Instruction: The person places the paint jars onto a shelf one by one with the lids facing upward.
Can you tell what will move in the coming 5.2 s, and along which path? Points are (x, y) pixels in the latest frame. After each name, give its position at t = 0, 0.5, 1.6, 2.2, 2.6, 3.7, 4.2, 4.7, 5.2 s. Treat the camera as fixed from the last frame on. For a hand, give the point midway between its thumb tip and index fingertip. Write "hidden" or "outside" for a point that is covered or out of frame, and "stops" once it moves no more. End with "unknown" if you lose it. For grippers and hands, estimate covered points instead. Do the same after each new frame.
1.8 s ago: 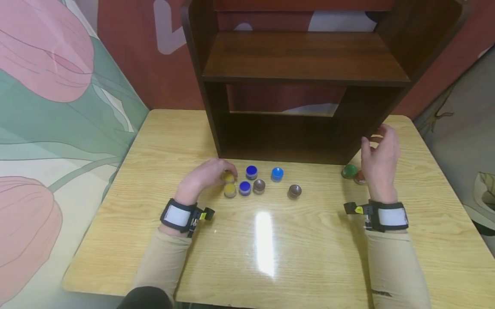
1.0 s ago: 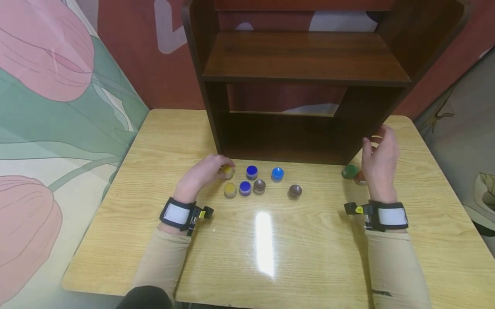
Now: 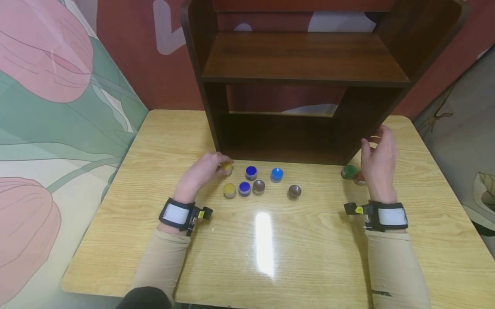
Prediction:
small yellow-lidded paint jar: (227, 168) (229, 163) (231, 154) (231, 151) (231, 149) (228, 144) (225, 142) stops
left hand: (233, 168) (235, 161) (235, 153) (237, 150) (237, 148) (233, 142) (230, 140) stops

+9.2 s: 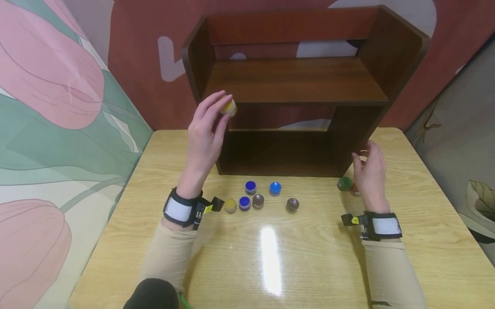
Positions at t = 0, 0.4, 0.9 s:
small yellow-lidded paint jar: (230, 108) (228, 101) (229, 95)
left hand: (233, 105) (231, 97) (233, 91)

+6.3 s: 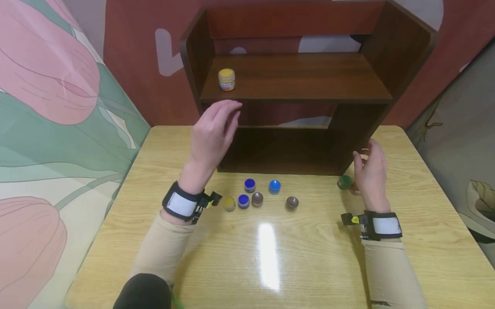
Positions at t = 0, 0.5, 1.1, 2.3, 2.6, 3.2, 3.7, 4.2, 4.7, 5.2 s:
small yellow-lidded paint jar: (229, 203) (229, 203) (229, 203) (229, 203) (229, 203) (230, 203) (230, 202) (231, 195) (232, 183) (233, 177)
left hand: (242, 108) (240, 139) (238, 174) (236, 202) (234, 204) (234, 206) (234, 203) (234, 195) (239, 183) (241, 175)

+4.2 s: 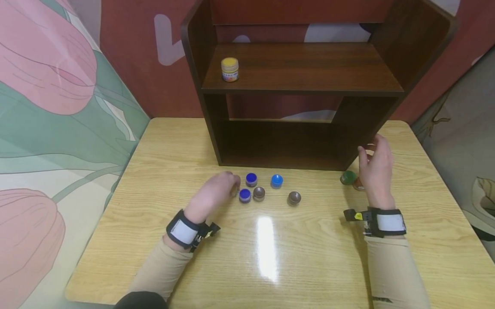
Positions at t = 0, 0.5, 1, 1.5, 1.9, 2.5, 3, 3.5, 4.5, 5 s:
small yellow-lidded paint jar: (234, 191) (234, 179) (236, 172) (237, 165) (239, 161) (240, 151) (243, 142) (246, 135) (253, 111) (257, 98)
left hand: (236, 190) (241, 178) (243, 170) (244, 164) (245, 161) (246, 151) (248, 140) (251, 132) (258, 109) (263, 96)

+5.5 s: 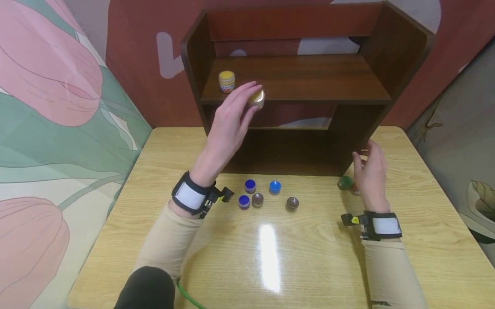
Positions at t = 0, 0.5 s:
small yellow-lidded paint jar: (256, 99) (262, 90)
left hand: (262, 97) (267, 87)

